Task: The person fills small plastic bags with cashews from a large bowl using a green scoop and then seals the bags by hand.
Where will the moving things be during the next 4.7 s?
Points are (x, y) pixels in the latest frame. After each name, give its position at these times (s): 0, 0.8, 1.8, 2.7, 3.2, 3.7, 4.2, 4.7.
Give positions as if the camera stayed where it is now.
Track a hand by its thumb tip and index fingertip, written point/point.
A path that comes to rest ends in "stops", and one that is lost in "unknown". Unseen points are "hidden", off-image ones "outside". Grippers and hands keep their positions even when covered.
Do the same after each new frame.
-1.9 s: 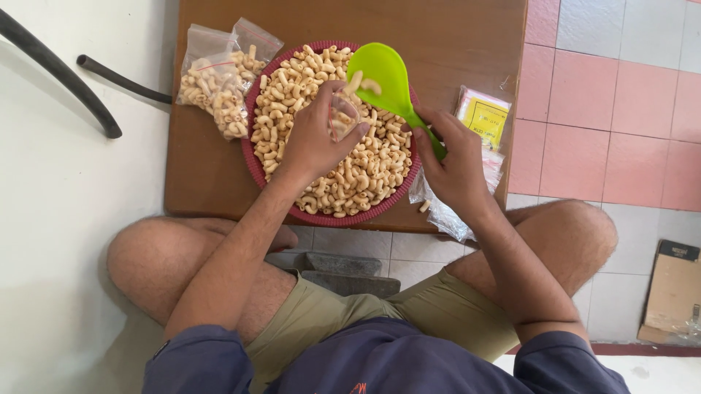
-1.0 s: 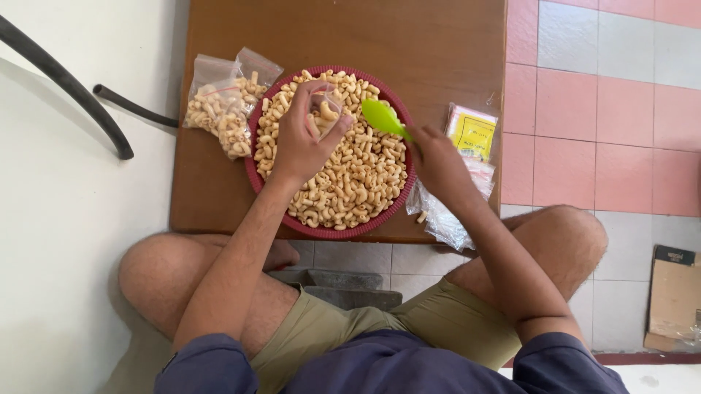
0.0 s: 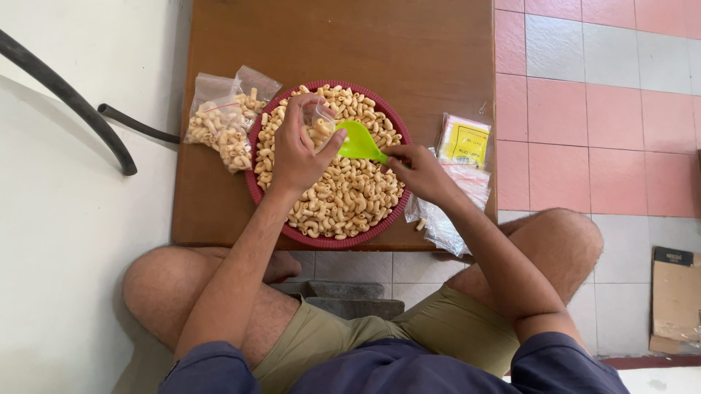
green plastic scoop: (367, 148) (383, 112) (367, 153) (381, 121) (376, 126) (376, 150) (384, 134) (372, 123)
small clear zip bag of cashews: (319, 125) (334, 135) (297, 121) (332, 134) (333, 135) (322, 127) (324, 130) (339, 137)
left hand: (346, 130)/(321, 100) (360, 145)/(337, 112) (323, 118)/(296, 89) (355, 141)/(336, 107) (354, 140)/(337, 106) (343, 130)/(325, 101) (346, 133)/(327, 104) (360, 146)/(340, 117)
right hand: (386, 161)/(376, 156) (404, 137)/(391, 120) (380, 164)/(374, 165) (402, 141)/(395, 130) (397, 147)/(392, 132) (392, 161)/(385, 158) (406, 146)/(400, 137) (396, 148)/(390, 128)

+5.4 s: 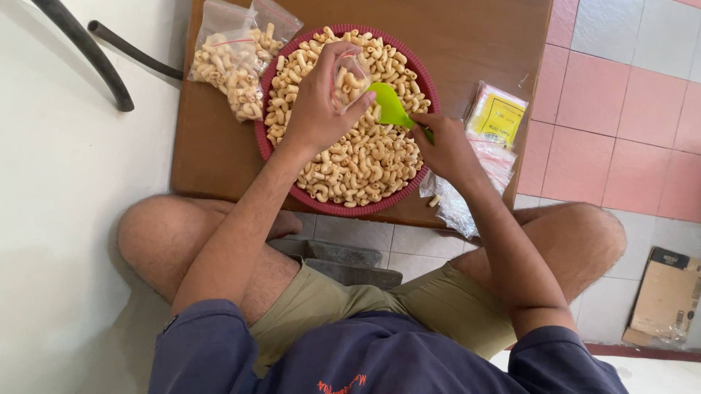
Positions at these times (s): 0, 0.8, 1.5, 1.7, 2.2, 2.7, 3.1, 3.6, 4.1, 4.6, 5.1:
green plastic scoop: (395, 113) (414, 82) (423, 82) (412, 105) (406, 104) (424, 80) (418, 82) (420, 90) (402, 110) (417, 73) (407, 80)
small clear zip bag of cashews: (350, 81) (360, 94) (352, 84) (341, 77) (344, 82) (354, 90) (357, 90) (334, 69) (329, 72) (351, 92) (358, 94)
left hand: (373, 91)/(358, 50) (385, 106)/(366, 63) (378, 91)/(369, 45) (371, 82)/(362, 56) (373, 93)/(363, 58) (377, 98)/(368, 64) (382, 101)/(371, 65) (358, 73)/(351, 50) (354, 78)/(342, 48) (375, 102)/(363, 69) (381, 104)/(369, 74)
right hand: (411, 128)/(406, 113) (435, 112)/(430, 99) (444, 111)/(437, 91) (429, 123)/(423, 120) (422, 123)/(419, 108) (446, 107)/(435, 94) (442, 113)/(435, 93) (442, 118)/(433, 98) (419, 127)/(410, 120) (440, 101)/(428, 85) (430, 111)/(427, 91)

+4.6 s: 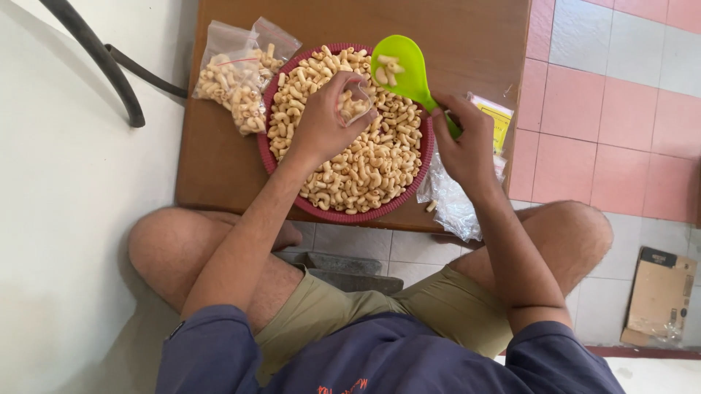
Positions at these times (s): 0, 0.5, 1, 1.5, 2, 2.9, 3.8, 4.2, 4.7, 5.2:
green plastic scoop: (414, 85) (406, 92) (400, 118) (390, 114) (381, 124) (403, 90) (405, 87) (398, 122) (405, 108) (397, 91)
small clear zip bag of cashews: (354, 104) (360, 106) (346, 92) (345, 96) (344, 97) (350, 96) (347, 95) (345, 92) (347, 96) (355, 103)
left hand: (376, 113)/(364, 83) (382, 115)/(370, 88) (370, 102)/(357, 70) (364, 104)/(353, 73) (363, 104)/(352, 72) (373, 104)/(357, 75) (368, 104)/(354, 74) (362, 104)/(353, 71) (365, 107)/(355, 73) (372, 115)/(362, 87)
right hand: (437, 110)/(425, 96) (428, 119)/(425, 101) (419, 132)/(414, 123) (407, 131)/(405, 120) (399, 135)/(389, 132) (421, 116)/(415, 102) (428, 112)/(421, 97) (416, 133)/(411, 124) (427, 121)/(418, 110) (422, 120)/(417, 95)

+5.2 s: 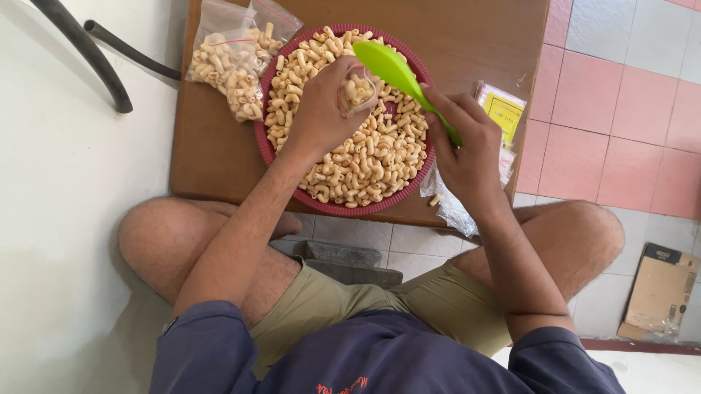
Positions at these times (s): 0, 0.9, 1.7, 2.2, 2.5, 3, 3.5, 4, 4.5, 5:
green plastic scoop: (403, 80) (398, 112) (423, 76) (399, 80) (411, 71) (397, 112) (394, 119) (391, 117) (400, 113) (392, 116)
left hand: (376, 105)/(365, 73) (368, 97)/(359, 62) (371, 100)/(360, 67) (376, 101)/(357, 84) (376, 100)/(365, 67) (370, 93)/(360, 61) stops
right hand: (430, 113)/(426, 85) (416, 125)/(409, 117) (447, 100)/(435, 85) (420, 110)/(417, 90) (432, 103)/(430, 82) (417, 125)/(412, 112) (411, 131)/(406, 118) (411, 127)/(405, 117) (419, 125)/(414, 113) (409, 125)/(405, 116)

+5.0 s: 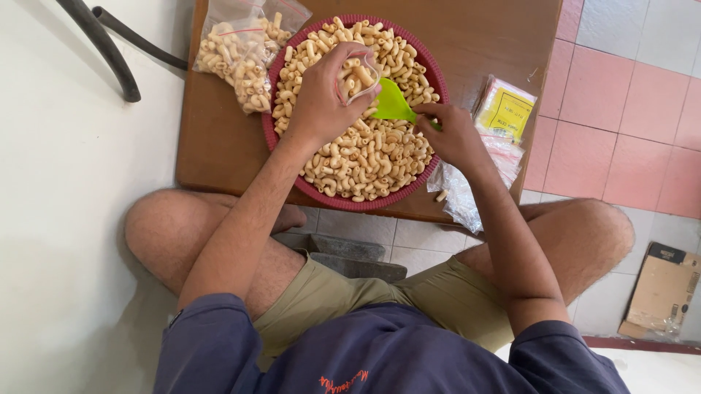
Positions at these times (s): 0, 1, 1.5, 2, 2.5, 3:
green plastic scoop: (400, 107) (418, 67) (434, 58) (412, 99) (431, 107) (431, 107)
small clear zip bag of cashews: (357, 78) (363, 83) (365, 80) (360, 88) (380, 110) (390, 101)
left hand: (379, 87)/(371, 55) (387, 94)/(373, 59) (392, 96)/(383, 60) (381, 83)/(385, 55) (404, 148)/(407, 61) (404, 136)/(399, 63)
right hand: (417, 117)/(412, 108) (441, 98)/(436, 80) (455, 91)/(455, 69) (433, 114)/(434, 100) (372, 151)/(374, 129) (382, 134)/(382, 111)

